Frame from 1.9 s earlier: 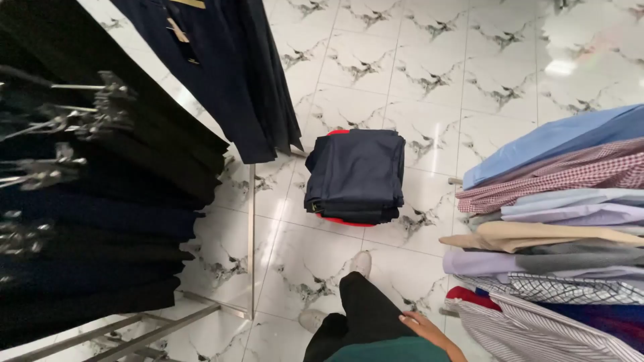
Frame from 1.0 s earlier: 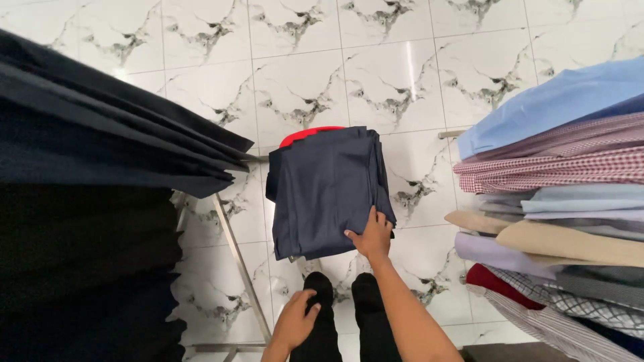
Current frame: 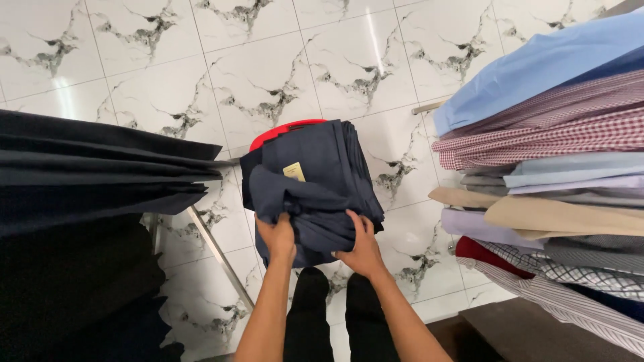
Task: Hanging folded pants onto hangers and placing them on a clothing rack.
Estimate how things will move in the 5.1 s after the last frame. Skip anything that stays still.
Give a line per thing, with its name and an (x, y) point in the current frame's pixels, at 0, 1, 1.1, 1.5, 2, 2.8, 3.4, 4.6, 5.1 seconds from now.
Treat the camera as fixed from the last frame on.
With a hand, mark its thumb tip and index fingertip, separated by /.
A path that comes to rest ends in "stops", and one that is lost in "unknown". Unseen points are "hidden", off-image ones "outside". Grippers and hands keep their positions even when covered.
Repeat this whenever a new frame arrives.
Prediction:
navy pants with tags: (312, 213) (305, 251) (309, 263) (304, 266) (301, 260) (335, 248) (324, 251) (274, 264) (306, 282)
left hand: (288, 215)/(260, 203) (309, 251)/(296, 239) (312, 266)/(294, 247) (311, 281)/(296, 252) (312, 277)/(305, 255) (323, 270)/(329, 229) (334, 265)/(320, 254) (221, 314)/(198, 301) (280, 316)/(249, 294)
right hand: (334, 253)/(348, 212) (318, 312)/(315, 293) (330, 295)/(354, 266) (341, 255)/(355, 239) (333, 288)/(329, 261) (356, 294)/(350, 269) (365, 259)/(358, 229) (371, 186)/(377, 193) (343, 245)/(356, 224)

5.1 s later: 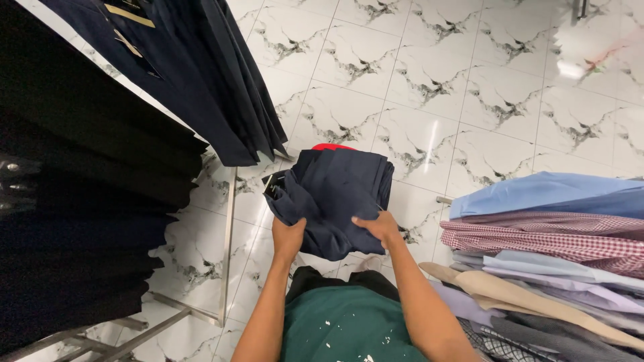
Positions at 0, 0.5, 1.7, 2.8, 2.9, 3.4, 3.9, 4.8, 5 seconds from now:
navy pants with tags: (327, 213) (340, 189) (491, 203) (518, 232) (516, 237) (516, 281) outside outside outside
left hand: (305, 218)/(290, 201) (292, 199)/(284, 185) (399, 220)/(381, 184) (507, 221)/(507, 226) (511, 225)/(511, 232) (486, 273)/(461, 239) outside/(390, 344) outside outside
right hand: (357, 213)/(369, 212) (400, 179)/(400, 181) (592, 223)/(573, 211) (556, 280)/(580, 234) (550, 280)/(565, 241) (568, 296)/(561, 305) outside outside outside

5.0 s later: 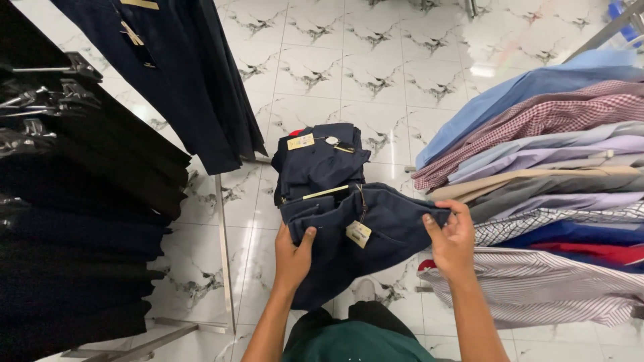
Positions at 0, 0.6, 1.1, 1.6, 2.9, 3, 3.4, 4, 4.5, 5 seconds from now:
navy pants with tags: (357, 229) (407, 226) (400, 215) (404, 221) (400, 224) (401, 219) (400, 225) (401, 208) (391, 207) (383, 219)
left hand: (311, 223)/(312, 212) (346, 217)/(353, 206) (374, 222)/(384, 214) (376, 225)/(378, 219) (336, 216)/(340, 196) (338, 215)/(341, 199) (345, 226)/(341, 210) (329, 192)/(332, 184) (338, 199)/(336, 187) (335, 208)/(337, 197)
right hand: (429, 214)/(442, 203) (470, 223)/(476, 227) (418, 225)/(420, 204) (424, 190)/(416, 174) (479, 209)/(475, 201) (483, 210)/(479, 200) (487, 200)/(477, 201) (479, 161)/(478, 182) (460, 169)/(472, 194) (449, 171)/(455, 192)

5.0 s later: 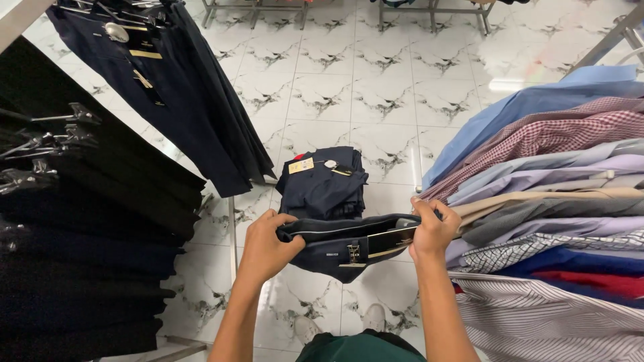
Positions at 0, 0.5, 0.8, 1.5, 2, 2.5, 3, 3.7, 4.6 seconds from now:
navy pants with tags: (344, 246) (345, 254) (339, 254) (325, 263) (327, 258) (318, 255) (313, 255) (334, 277) (327, 273)
left hand: (294, 236)/(298, 225) (291, 238)/(303, 238) (280, 217)/(280, 241) (359, 265)/(354, 247) (350, 260)/(352, 234) (339, 258)/(353, 237) (342, 258)/(354, 236) (336, 245)/(351, 241) (337, 246)/(343, 246)
right hand: (414, 198)/(420, 219) (413, 201)/(419, 222) (412, 203)/(413, 225) (365, 211)/(367, 240) (362, 243)/(361, 230) (358, 253)/(356, 242) (361, 254)/(358, 245) (364, 246)/(362, 237) (354, 247)/(352, 239)

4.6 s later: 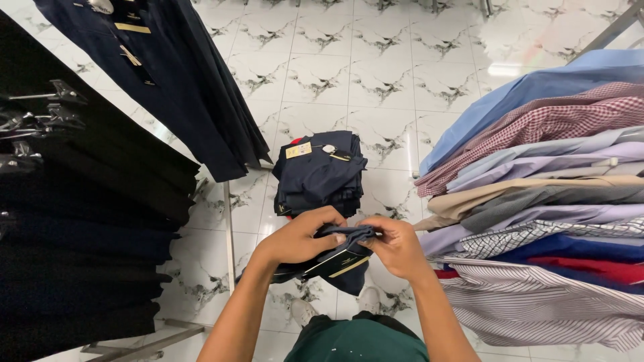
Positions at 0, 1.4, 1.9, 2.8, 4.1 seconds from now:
navy pants with tags: (330, 261) (339, 252) (299, 221) (171, 201) (135, 162)
left hand: (342, 235)/(347, 234) (341, 269)/(340, 215) (244, 246)/(232, 232) (94, 243)/(103, 236) (151, 121)/(147, 124)
right hand: (358, 236)/(356, 227) (389, 216)/(377, 215) (374, 156)/(370, 177) (222, 119)/(228, 145) (120, 89)/(150, 102)

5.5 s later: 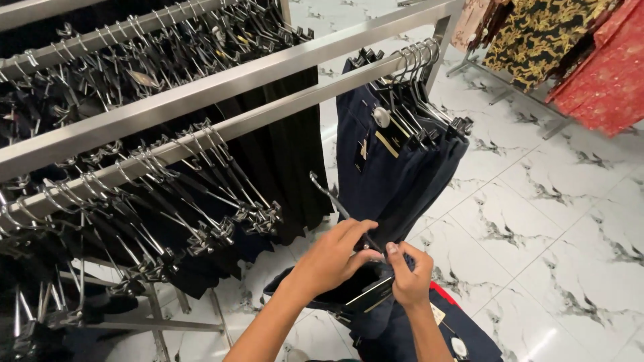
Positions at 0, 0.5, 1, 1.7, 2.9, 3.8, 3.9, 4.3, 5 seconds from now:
navy pants with tags: (342, 294) (334, 338) outside outside outside outside outside outside outside
black and metal clip hanger: (350, 221) (335, 288) outside outside outside outside outside outside outside
left hand: (378, 256)/(375, 227) (347, 291)/(342, 272) outside/(308, 326) outside outside outside outside outside outside
right hand: (390, 244)/(397, 271) (354, 284)/(347, 273) (303, 332)/(315, 322) outside outside outside outside outside outside

